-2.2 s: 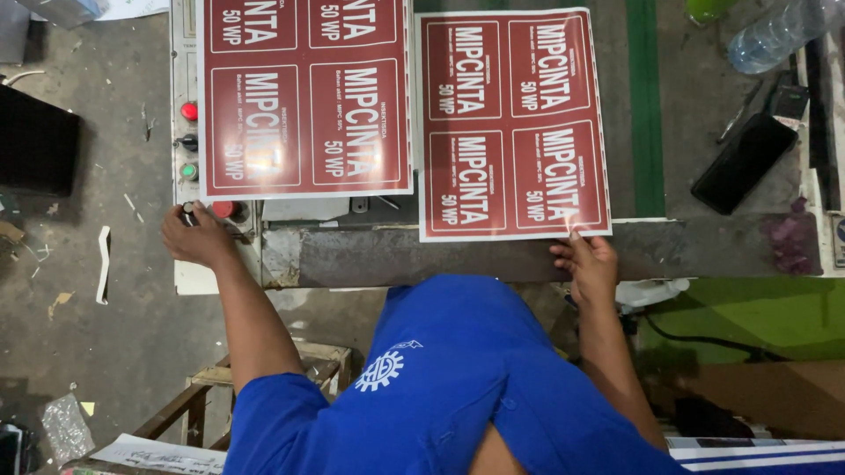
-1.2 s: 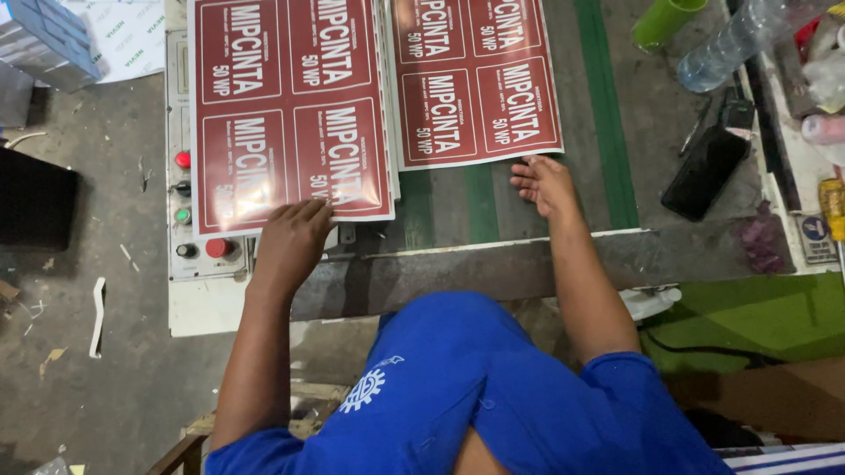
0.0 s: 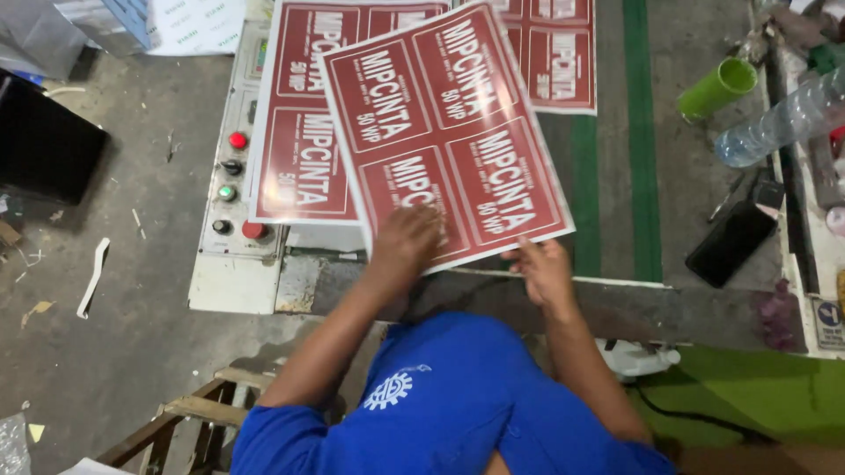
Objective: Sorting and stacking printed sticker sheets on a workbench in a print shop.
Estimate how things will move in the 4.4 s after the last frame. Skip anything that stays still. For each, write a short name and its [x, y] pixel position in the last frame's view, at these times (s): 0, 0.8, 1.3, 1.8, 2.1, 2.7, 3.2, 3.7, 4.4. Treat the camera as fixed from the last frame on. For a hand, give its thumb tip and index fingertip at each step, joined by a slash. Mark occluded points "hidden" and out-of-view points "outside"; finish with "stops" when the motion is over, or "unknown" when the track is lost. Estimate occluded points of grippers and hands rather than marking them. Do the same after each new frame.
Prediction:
red MIPCINTA sticker sheet: [442, 137] [531, 149] [548, 116] [548, 116] [548, 116] hidden hidden hidden hidden
red MIPCINTA sticker sheet: [304, 119] [359, 110] [362, 99] [460, 134] [526, 151] [573, 182] [568, 157] [575, 94] [575, 94]
red MIPCINTA sticker sheet: hidden hidden [489, 137] [489, 137] [489, 137] [453, 83] [424, 91] [378, 92] [442, 143]
left hand: [441, 240]/[438, 219] [370, 228]/[368, 216] [338, 191]/[343, 181] [471, 249]/[482, 226] [415, 221]/[414, 198] [382, 206]/[382, 196] [386, 214]/[385, 207] [321, 158]/[318, 155] [427, 236]/[427, 216]
right hand: [520, 238]/[517, 230] [566, 237]/[562, 241] [541, 239]/[533, 235] [486, 237]/[475, 230] [566, 255]/[562, 248] [606, 294]/[602, 287] [585, 261]/[580, 264] [576, 250]/[568, 244] [526, 246]/[521, 238]

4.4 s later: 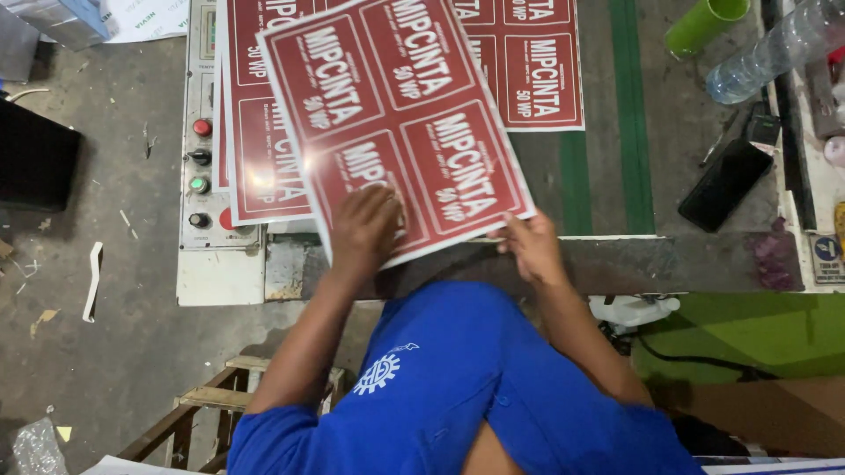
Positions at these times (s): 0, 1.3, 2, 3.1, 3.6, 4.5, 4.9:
red MIPCINTA sticker sheet: [393, 121] [510, 137] [506, 75] [506, 75] hidden hidden hidden
red MIPCINTA sticker sheet: [267, 139] [327, 81] [383, 107] [527, 169] [516, 158] [519, 63] [519, 63]
red MIPCINTA sticker sheet: hidden hidden [339, 96] [339, 96] [339, 96] [366, 93] [402, 123]
left hand: [401, 217]/[398, 196] [315, 176]/[314, 166] [421, 229]/[427, 207] [214, 215]/[199, 219] [202, 214]/[182, 213] [404, 201]/[416, 174] [442, 231]/[437, 191]
right hand: [507, 216]/[502, 208] [579, 226]/[577, 224] [460, 218]/[452, 203] [596, 271]/[592, 267] [584, 262]/[583, 254] [507, 219]/[501, 208] [497, 217]/[492, 209]

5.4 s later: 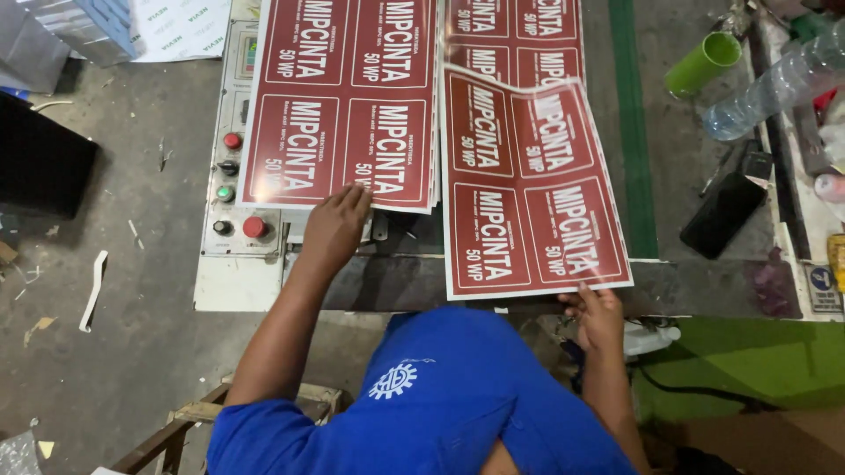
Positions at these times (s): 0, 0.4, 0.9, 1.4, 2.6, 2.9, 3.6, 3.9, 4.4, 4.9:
red MIPCINTA sticker sheet: [526, 185] [526, 191] [518, 150] [533, 93] [533, 93] hidden hidden hidden hidden hidden
red MIPCINTA sticker sheet: [343, 92] [341, 89] [353, 107] [374, 123] [542, 181] [531, 179] [512, 102] stops
red MIPCINTA sticker sheet: hidden hidden hidden [262, 147] [358, 90] [355, 97] [332, 84] [387, 132] [478, 164] [535, 194]
red MIPCINTA sticker sheet: hidden hidden hidden hidden hidden hidden hidden [267, 135] [267, 135] [344, 91]
left hand: [366, 209]/[365, 188] [352, 185]/[348, 179] [355, 193]/[352, 189] [409, 224]/[415, 209] [362, 190]/[366, 178] [364, 194]/[362, 188] [341, 182]/[341, 171] [444, 245]/[448, 223] [384, 217]/[372, 188] [354, 188]/[352, 184]
right hand: [581, 282]/[579, 275] [581, 292]/[580, 283] [558, 238]/[556, 238] [498, 242]/[491, 232] [596, 285]/[595, 276] [581, 283]/[581, 274] [554, 234]/[549, 227] [484, 237]/[477, 224] [569, 256]/[568, 250] [598, 295]/[595, 291]

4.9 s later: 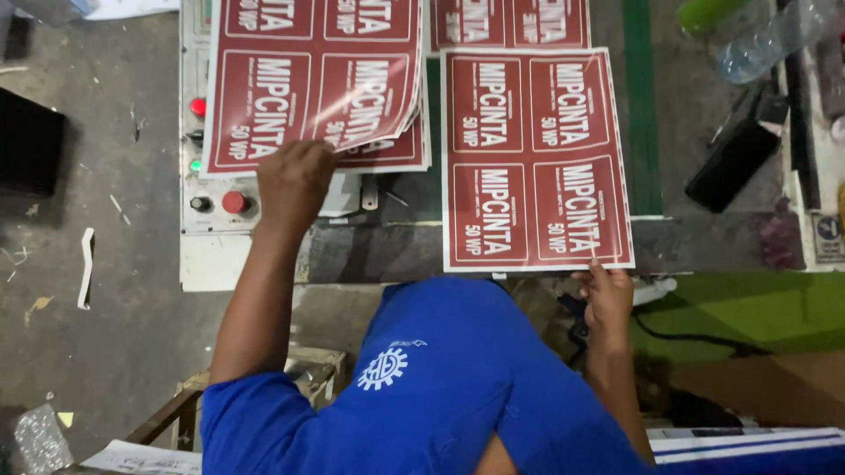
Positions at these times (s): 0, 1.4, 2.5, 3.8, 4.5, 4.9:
red MIPCINTA sticker sheet: [531, 158] [509, 28] [509, 28] hidden hidden hidden
red MIPCINTA sticker sheet: [317, 50] [364, 127] [520, 143] [512, 1] stops
red MIPCINTA sticker sheet: hidden [227, 114] [321, 53] [448, 121] [519, 160] [515, 143]
red MIPCINTA sticker sheet: hidden hidden hidden [274, 62] [304, 48] [303, 56]
left hand: [336, 159]/[334, 156] [448, 225]/[448, 199] [332, 156]/[329, 147] [382, 186]/[380, 165] [342, 162]/[343, 141] [317, 146]/[314, 142]
right hand: [595, 261]/[593, 256] [486, 211]/[478, 205] [576, 240]/[573, 239] [550, 219]/[547, 213] [589, 246]/[588, 239] [573, 234]/[572, 229]

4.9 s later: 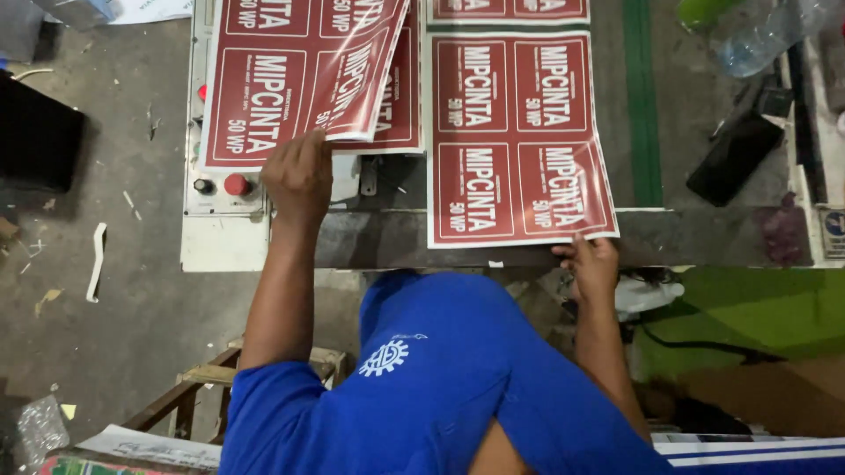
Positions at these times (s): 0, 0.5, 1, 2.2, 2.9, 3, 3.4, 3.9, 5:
red MIPCINTA sticker sheet: [515, 139] [511, 84] [504, 22] [504, 22] hidden hidden hidden hidden hidden
red MIPCINTA sticker sheet: [312, 50] [310, 49] [366, 99] [515, 137] [557, 36] [557, 36] [557, 36] [557, 36] hidden
red MIPCINTA sticker sheet: hidden hidden [233, 76] [323, 39] [368, 78] [390, 81] [449, 104] [519, 150] [514, 92]
red MIPCINTA sticker sheet: hidden hidden hidden hidden [254, 95] [254, 95] [254, 95] [254, 95] [328, 25]
left hand: [324, 138]/[321, 135] [331, 134]/[325, 126] [455, 211]/[453, 190] [355, 145]/[350, 145] [404, 188]/[406, 176] [430, 203]/[435, 186] [240, 186]/[222, 178] [204, 194]/[190, 196] [346, 159]/[348, 149]
right hand: [577, 235]/[576, 231] [567, 195]/[560, 194] [479, 192]/[470, 187] [585, 236]/[583, 232] [512, 218]/[507, 210] [477, 214]/[471, 201] [524, 207]/[523, 199] [581, 249]/[580, 244] [560, 187]/[557, 189]

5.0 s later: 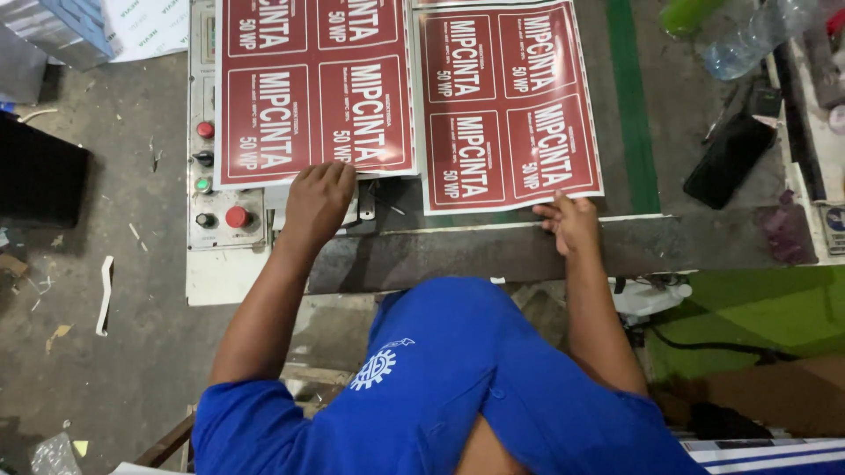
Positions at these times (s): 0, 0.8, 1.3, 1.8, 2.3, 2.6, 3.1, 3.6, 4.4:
red MIPCINTA sticker sheet: [504, 106] [503, 25] [503, 25] hidden hidden hidden hidden hidden hidden
red MIPCINTA sticker sheet: [314, 59] [392, 97] [507, 138] [509, 136] [509, 52] [509, 52] [509, 52] [509, 52] hidden
red MIPCINTA sticker sheet: hidden [258, 86] [258, 86] [317, 70] [299, 56] [352, 102] [430, 133] [522, 157] [499, 70]
red MIPCINTA sticker sheet: hidden hidden hidden hidden hidden [237, 132] [237, 132] [313, 68] [300, 60]
left hand: [344, 180]/[345, 170] [448, 215]/[443, 197] [368, 188]/[361, 166] [349, 165]/[342, 163] [333, 162]/[330, 154] [426, 218]/[425, 203] [379, 182]/[370, 166] [353, 179]/[351, 169] [331, 164]/[327, 155]
right hand: [559, 191]/[557, 193] [495, 201]/[489, 192] [588, 244]/[585, 238] [582, 241]/[580, 236] [561, 212]/[561, 200] [470, 209]/[462, 196] [542, 217]/[540, 209] [602, 254]/[602, 245] [565, 201]/[561, 194]

